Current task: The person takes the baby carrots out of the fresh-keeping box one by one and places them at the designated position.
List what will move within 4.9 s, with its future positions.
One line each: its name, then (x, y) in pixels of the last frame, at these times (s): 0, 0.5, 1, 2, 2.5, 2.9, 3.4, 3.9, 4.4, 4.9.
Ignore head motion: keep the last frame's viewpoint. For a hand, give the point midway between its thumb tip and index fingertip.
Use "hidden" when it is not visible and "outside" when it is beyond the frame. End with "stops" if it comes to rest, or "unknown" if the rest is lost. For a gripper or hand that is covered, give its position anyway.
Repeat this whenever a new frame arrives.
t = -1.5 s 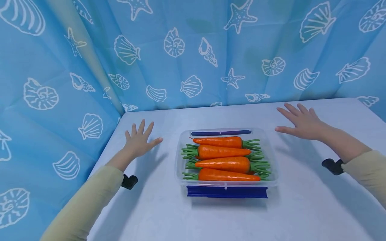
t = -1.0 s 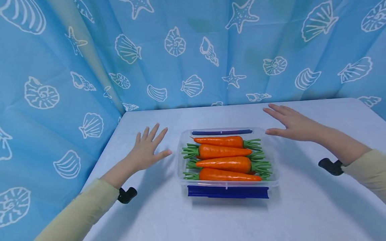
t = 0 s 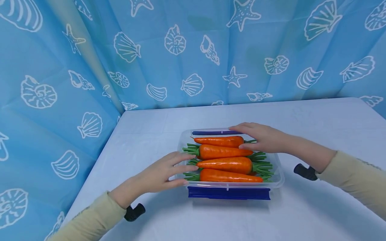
orange carrot with green top: (224, 141) (224, 141) (224, 142) (228, 138) (238, 123) (258, 113) (283, 112) (293, 118) (291, 128) (290, 130)
left hand: (198, 173) (195, 180) stops
right hand: (236, 138) (235, 141) (236, 141) (238, 140) (248, 128) (266, 118) (289, 117) (299, 122) (296, 132) unknown

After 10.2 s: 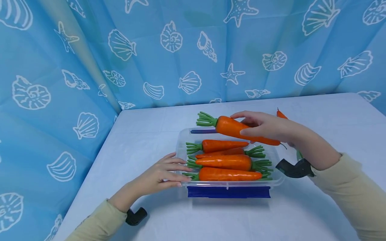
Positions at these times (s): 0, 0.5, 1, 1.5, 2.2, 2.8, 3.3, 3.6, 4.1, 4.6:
orange carrot with green top: (244, 131) (270, 125) (304, 119) (316, 120) (317, 125) hidden hidden hidden (313, 124) (313, 124)
right hand: (237, 127) (266, 118) (299, 109) (314, 109) (316, 116) unknown

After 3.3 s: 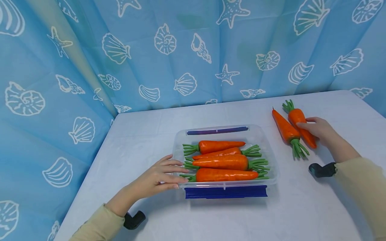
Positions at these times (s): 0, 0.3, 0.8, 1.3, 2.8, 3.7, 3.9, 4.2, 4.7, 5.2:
orange carrot with green top: (226, 162) (226, 162) (226, 162) (226, 162) (226, 162) (224, 159) (223, 151) (226, 139) (245, 120) (281, 102)

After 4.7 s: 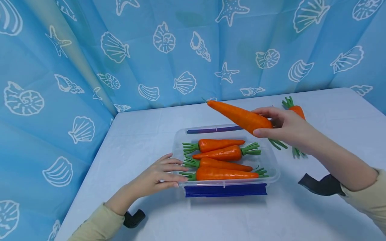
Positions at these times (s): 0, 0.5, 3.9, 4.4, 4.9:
orange carrot with green top: (244, 118) (281, 100) (313, 125) stops
right hand: (254, 122) (288, 108) (306, 114) (263, 113) (239, 128)

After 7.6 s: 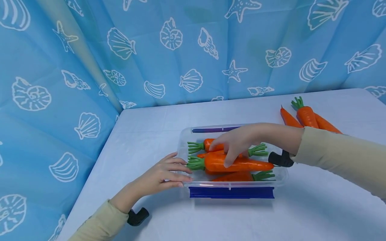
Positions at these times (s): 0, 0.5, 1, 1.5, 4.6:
orange carrot with green top: (233, 165) (243, 141) (280, 117) (314, 108) (348, 129)
right hand: (221, 158) (232, 131) (272, 103) (309, 95) unknown

